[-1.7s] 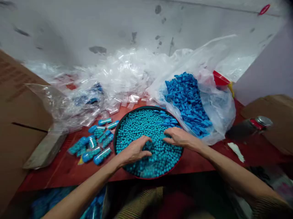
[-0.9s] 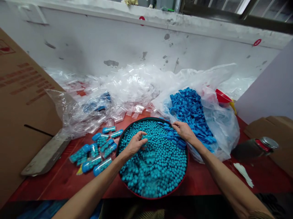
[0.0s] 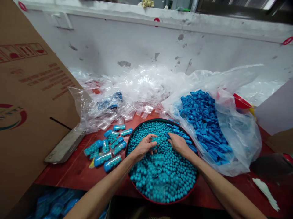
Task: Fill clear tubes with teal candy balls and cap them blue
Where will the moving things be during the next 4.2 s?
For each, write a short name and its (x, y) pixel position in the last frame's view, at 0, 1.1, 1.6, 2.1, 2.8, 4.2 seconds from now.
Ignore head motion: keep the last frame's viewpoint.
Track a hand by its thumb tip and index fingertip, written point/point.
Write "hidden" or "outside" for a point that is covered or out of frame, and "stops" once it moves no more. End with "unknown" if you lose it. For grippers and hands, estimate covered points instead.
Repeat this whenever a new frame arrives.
clear candy tube: (153, 145) (157, 146) (156, 145) (157, 145) (157, 143) (112, 141)
blue tube cap: (170, 139) (158, 140) (156, 137) (159, 137) (157, 136) (115, 139)
left hand: (159, 143)/(157, 138) (161, 143)/(160, 135) (160, 139)/(158, 135) (161, 141)/(160, 131) (162, 137)/(160, 134) (155, 158)/(157, 153)
right hand: (170, 141)/(168, 137) (163, 140)/(161, 143) (163, 144)/(159, 138) (159, 149)/(158, 133) (153, 150)/(156, 131) (164, 157)/(159, 154)

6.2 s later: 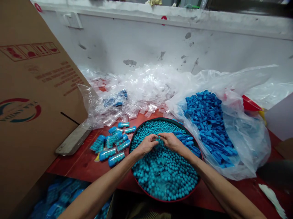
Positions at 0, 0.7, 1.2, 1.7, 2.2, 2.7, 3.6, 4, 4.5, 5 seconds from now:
clear candy tube: (156, 143) (157, 144) (155, 144) (154, 143) (154, 144) (156, 144) (157, 144) (159, 145) (159, 145) (159, 150)
blue tube cap: hidden hidden (175, 131) (169, 132) (166, 137) (160, 133) (162, 136) (163, 139) (162, 139) (160, 144)
left hand: (159, 143)/(159, 140) (160, 141)/(161, 138) (158, 141)/(157, 139) (158, 140)/(157, 138) (158, 141)/(156, 138) (160, 139)/(159, 135) (161, 143)/(160, 134) (161, 145)/(162, 135) (163, 145)/(162, 134) (163, 145)/(162, 139)
right hand: (161, 136)/(158, 138) (169, 135)/(165, 132) (177, 134)/(175, 133) (171, 131)/(169, 127) (170, 138)/(167, 135) (166, 139)/(160, 132) (168, 140)/(165, 137) (167, 141)/(164, 139) (167, 143)/(161, 137) (166, 149)/(159, 142)

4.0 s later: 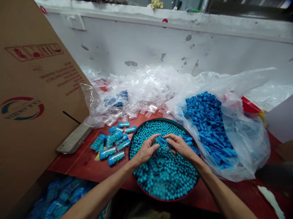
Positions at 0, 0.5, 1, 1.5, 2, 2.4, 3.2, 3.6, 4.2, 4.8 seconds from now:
clear candy tube: (158, 145) (158, 144) (158, 149) (158, 145) (160, 146) (157, 141) (114, 144) stops
blue tube cap: (162, 139) (161, 139) (159, 144) (159, 140) (159, 138) (156, 134) (119, 141) stops
clear candy tube: hidden hidden hidden hidden hidden hidden (161, 147) (155, 144) (159, 144) (159, 145)
left hand: (160, 145)/(161, 135) (162, 144)/(161, 135) (162, 145)/(161, 139) (161, 143)/(159, 134) (164, 140)/(163, 137) (160, 135)/(159, 132) (159, 146)/(160, 142) (158, 141)/(156, 141) (164, 142)/(163, 139) (161, 139)/(162, 138)
right hand: (166, 141)/(163, 139) (166, 143)/(160, 137) (165, 149)/(158, 142) (164, 141)/(162, 131) (157, 154)/(159, 135) (157, 151)/(158, 130) (165, 147)/(163, 146) (164, 149)/(163, 144) (164, 136)/(161, 134) (168, 144)/(165, 142)

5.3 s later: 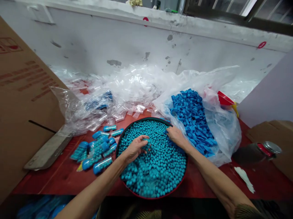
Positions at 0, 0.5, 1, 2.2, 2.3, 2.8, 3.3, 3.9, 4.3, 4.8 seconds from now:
clear candy tube: (146, 145) (149, 141) (147, 144) (145, 147) (143, 147) (145, 146) (147, 147) (107, 140) hidden hidden
blue tube cap: (168, 131) (153, 134) (148, 138) (145, 140) (143, 140) (146, 138) (146, 139) (111, 134) hidden hidden
left hand: (149, 141)/(149, 139) (150, 140)/(150, 137) (151, 142)/(150, 134) (148, 140)/(146, 137) (146, 140)/(145, 137) (149, 141)/(147, 131) (149, 140)/(148, 137) (118, 132)/(117, 127) (125, 141)/(127, 136) (147, 156)/(148, 148)
right hand: (168, 133)/(168, 134) (156, 136)/(153, 134) (150, 149)/(148, 137) (147, 152)/(144, 140) (150, 147)/(147, 139) (145, 153)/(145, 134) (145, 154)/(144, 136) (154, 149)/(152, 142) (142, 181)/(137, 159) (144, 144)/(143, 149)

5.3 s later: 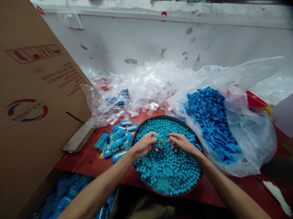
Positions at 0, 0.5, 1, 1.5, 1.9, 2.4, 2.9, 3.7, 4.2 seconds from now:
clear candy tube: (157, 142) (156, 143) (148, 139) (155, 139) (158, 142) (160, 142) (161, 146) (160, 143) (165, 146)
blue tube cap: hidden hidden (179, 130) (158, 133) (160, 135) (160, 136) (161, 140) (161, 136) (164, 138)
left hand: (158, 139)/(159, 136) (159, 138)/(160, 136) (151, 135)/(152, 133) (157, 139)/(156, 134) (162, 139)/(161, 133) (163, 139)/(161, 131) (165, 141)/(163, 137) (164, 137)/(162, 130) (169, 140)/(167, 136)
right hand: (170, 138)/(166, 137) (179, 138)/(179, 139) (177, 131)/(175, 132) (160, 136)/(156, 134) (165, 138)/(160, 134) (167, 138)/(163, 136) (167, 141)/(163, 141) (162, 153)/(162, 132) (162, 153)/(163, 134)

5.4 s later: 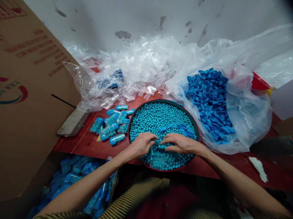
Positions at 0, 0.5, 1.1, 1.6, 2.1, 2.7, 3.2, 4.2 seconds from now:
clear candy tube: (156, 145) (156, 126) (151, 127) (153, 124) (155, 128) (152, 126) (154, 129) (157, 127)
left hand: (154, 142)/(160, 140) (158, 127)/(156, 124) (155, 124)/(154, 123) (156, 124)/(155, 120) (159, 126)/(160, 119) (156, 122)/(155, 118) (158, 127)/(158, 121) (160, 118)/(160, 117)
right hand: (166, 150)/(160, 146) (164, 124)/(160, 124) (160, 121)/(157, 117) (161, 118)/(162, 121) (161, 122)/(163, 124) (162, 122)/(163, 115) (160, 118)/(159, 119) (152, 136)/(152, 115)

